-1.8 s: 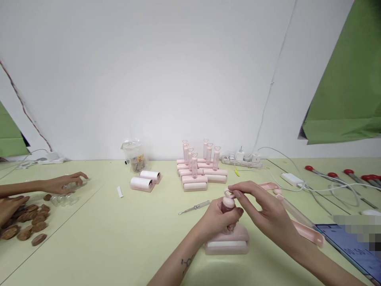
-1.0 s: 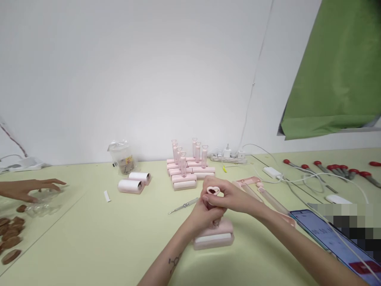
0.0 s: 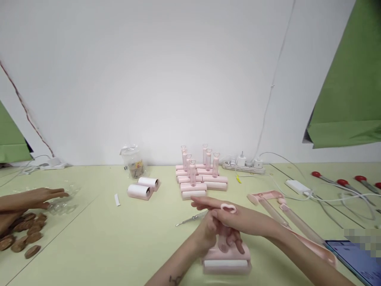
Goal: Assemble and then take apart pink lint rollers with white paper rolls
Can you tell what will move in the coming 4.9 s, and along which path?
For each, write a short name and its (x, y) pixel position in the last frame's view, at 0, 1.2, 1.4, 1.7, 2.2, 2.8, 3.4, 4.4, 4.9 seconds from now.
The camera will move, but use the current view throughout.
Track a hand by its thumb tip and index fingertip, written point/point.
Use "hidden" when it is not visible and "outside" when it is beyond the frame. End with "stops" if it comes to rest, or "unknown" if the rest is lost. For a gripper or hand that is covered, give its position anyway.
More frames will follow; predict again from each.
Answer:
pink lint roller with clear handle: (226, 257) (225, 191) (221, 191) stops
pink heart-shaped handle cap: (228, 208) (225, 163) stops
white paper roll: (139, 190) (139, 190) (139, 190) (137, 192) (203, 210) (244, 231) (250, 236) (239, 272) (228, 241)
translucent pink roller cover: (139, 196) (139, 196) (139, 196) (137, 198) (196, 220) (217, 214) (221, 243) stops
round pink roll end plug: hidden hidden hidden hidden hidden (233, 237) (238, 244) (221, 240) (219, 249)
left hand: (205, 212)/(238, 225) (147, 192)/(121, 188) (149, 199)/(125, 192) (151, 195)/(126, 189) (206, 229)/(197, 189) (221, 233)/(211, 188) (230, 261)/(224, 225) (226, 253)/(228, 228) (216, 258)/(218, 233)
right hand: (212, 213)/(194, 199) (220, 166)/(223, 166) (220, 162)/(222, 159) (230, 201)/(227, 193) (235, 217)/(219, 216) (240, 216)/(227, 213) (251, 218)/(233, 213) (228, 241)/(219, 276) (248, 226)/(225, 212)

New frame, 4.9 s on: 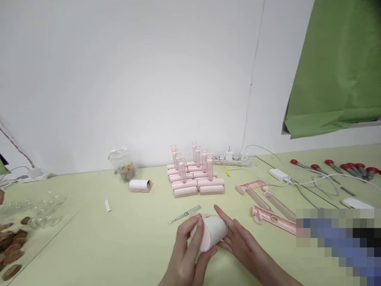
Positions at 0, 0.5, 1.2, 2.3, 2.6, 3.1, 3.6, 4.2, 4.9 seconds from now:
white paper roll: (213, 231) (226, 231) (191, 232) (194, 232) (192, 236) (206, 266) (199, 237) (201, 231) (198, 241)
translucent pink roller cover: (205, 218) (205, 218) (205, 218) (205, 218) (205, 218) (205, 218) (205, 218) (205, 218) (192, 255)
pink roller frame: (251, 186) (251, 186) (244, 188) (207, 235) (205, 246) (223, 284) (212, 247) (194, 217) (193, 230)
round pink roll end plug: (204, 239) (221, 255) hidden hidden hidden hidden hidden hidden hidden
left hand: (203, 248)/(202, 224) (222, 272)/(220, 271) (190, 211)/(186, 201) (194, 217)/(186, 205) (209, 247)/(190, 201) outside/(225, 245) (212, 257)/(203, 206) (198, 245)/(188, 208) (195, 246)/(189, 207)
right hand: (232, 214)/(213, 205) (227, 264)/(230, 197) (234, 180)/(237, 180) (206, 221)/(206, 231) (211, 216)/(210, 215) (236, 262)/(226, 266) (222, 245)/(210, 224) (197, 216)/(188, 211) (196, 234)/(184, 219)

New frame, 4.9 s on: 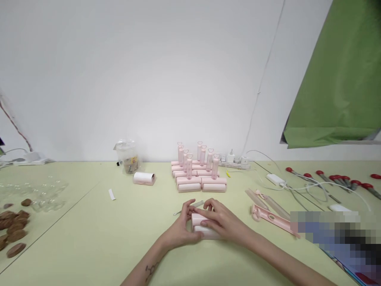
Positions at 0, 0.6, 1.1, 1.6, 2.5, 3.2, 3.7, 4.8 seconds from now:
white paper roll: (205, 230) (217, 238) (218, 239) (218, 240) (223, 243) stops
translucent pink roller cover: (208, 236) (218, 246) (219, 246) (219, 246) (226, 250) (224, 247) (224, 253) (223, 251)
pink roller frame: (201, 219) (217, 228) (216, 227) (215, 229) (225, 233) (223, 233) stops
clear pink handle tube: (257, 199) (252, 187) (222, 214) (219, 215) (222, 211) (221, 212) (221, 213) (221, 221)
pink heart-shaped handle cap: (258, 192) (258, 192) (258, 192) (258, 192) (262, 201) (224, 197) (223, 197) (222, 193)
left hand: (201, 235)/(196, 201) (206, 248)/(207, 217) (207, 249)/(206, 215) (208, 249)/(206, 216) (241, 212)/(231, 216) (233, 212)/(228, 216) (233, 212)/(226, 218) (231, 219)/(226, 218)
right hand: (203, 224)/(191, 211) (247, 186)/(251, 188) (223, 213)/(225, 212) (216, 214)/(225, 211) (255, 203)/(258, 210) (225, 195)/(225, 204) (221, 194)/(227, 204) (208, 199)/(211, 204)

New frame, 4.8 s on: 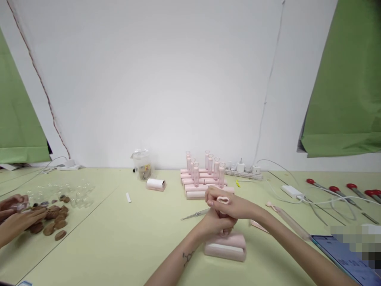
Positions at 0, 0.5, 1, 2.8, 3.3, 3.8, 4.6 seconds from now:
white paper roll: (224, 248) (231, 248) (229, 244) (227, 203) stops
white paper roll: (155, 183) (155, 183) (155, 183) hidden (224, 228) (230, 229) (232, 227)
translucent pink roller cover: (224, 254) (230, 250) (229, 245) (227, 206) stops
translucent pink roller cover: (155, 188) (155, 188) (155, 188) hidden (211, 237) (215, 212) (213, 207)
pink roller frame: (227, 240) (231, 226) (229, 221) (225, 197) stops
clear pink handle tube: (224, 227) (228, 231) hidden (226, 184) stops
pink heart-shaped handle cap: (223, 199) (225, 200) (225, 200) (226, 172) stops
left hand: (235, 226)/(229, 225) (222, 202)/(228, 225) (235, 219)/(229, 228) unknown
right hand: (210, 204)/(213, 209) (213, 200)/(204, 220) (219, 199)/(201, 204) (222, 224)/(214, 219) (229, 211)/(214, 220) (232, 212)/(219, 212) (233, 213)/(224, 213)

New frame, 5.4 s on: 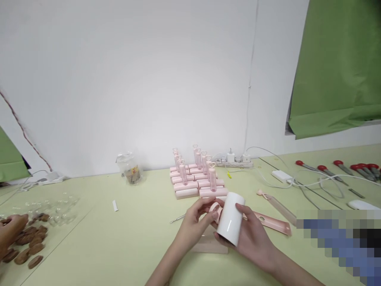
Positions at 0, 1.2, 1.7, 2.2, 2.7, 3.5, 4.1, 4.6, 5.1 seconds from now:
white paper roll: (230, 218) (207, 222) (211, 225) (221, 221) (188, 215) (196, 220) (208, 245) (219, 262) (214, 254)
pink roller frame: (272, 223) (272, 223) (272, 223) (272, 223) (255, 217) (206, 226) (221, 255) (236, 283) (230, 266)
round pink roll end plug: (215, 212) (191, 202) (208, 220) (220, 238) hidden hidden hidden hidden hidden
left hand: (216, 212)/(216, 200) (197, 215)/(200, 205) (210, 235)/(217, 226) (206, 230)/(192, 196) (184, 197)/(190, 198) (190, 202)/(190, 195) (228, 263)/(221, 223) outside/(237, 251) (220, 281)/(225, 235)
right hand: (230, 204)/(217, 199) (222, 207)/(204, 220) (224, 206)/(208, 210) (218, 240)/(218, 191) (252, 219)/(253, 206) (206, 212)/(199, 213) (229, 224)/(225, 223) (246, 261)/(237, 267) (231, 234)/(230, 237)

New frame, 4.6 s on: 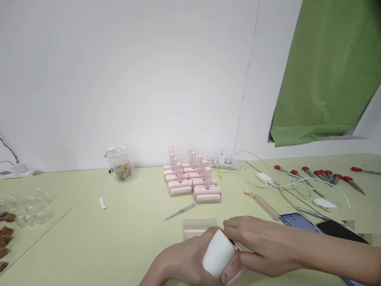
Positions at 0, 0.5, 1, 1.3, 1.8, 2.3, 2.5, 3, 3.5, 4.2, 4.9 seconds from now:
white paper roll: (218, 253) (212, 247) (209, 217) (200, 230) (204, 238) (206, 241) (205, 242) (205, 243) (205, 243) (208, 245) (212, 248)
translucent pink roller cover: (198, 227) (198, 227) (204, 236) (206, 241) (204, 244) (207, 249) (206, 250) (205, 251) (207, 251) (210, 253) (213, 254)
pink roller frame: (235, 271) (230, 255) (209, 205) (198, 220) (203, 228) (205, 231) (202, 231) (204, 232) (205, 231) (206, 233) (211, 238)
clear pink handle tube: (266, 207) (266, 207) (266, 207) (266, 207) (266, 207) (249, 195) (215, 226) (204, 221) (203, 222) (205, 217) (206, 219)
left hand: outside/(234, 243) (219, 271)/(223, 229) (195, 256)/(183, 200) (196, 251)/(190, 216) (195, 250)/(192, 225) (196, 254)/(193, 228) (197, 255)/(194, 227) (197, 256)/(194, 226) (198, 252)/(194, 227) (202, 259)/(187, 221) (219, 219)/(213, 211)
right hand: (243, 251)/(234, 257) (230, 227)/(227, 231) (211, 211)/(206, 199) (201, 223)/(195, 218) (219, 205)/(215, 198) (246, 201)/(247, 201) (223, 225)/(213, 222) (212, 219)/(207, 229) (205, 231)/(207, 224) (200, 201)/(209, 200) (239, 189)/(243, 193)

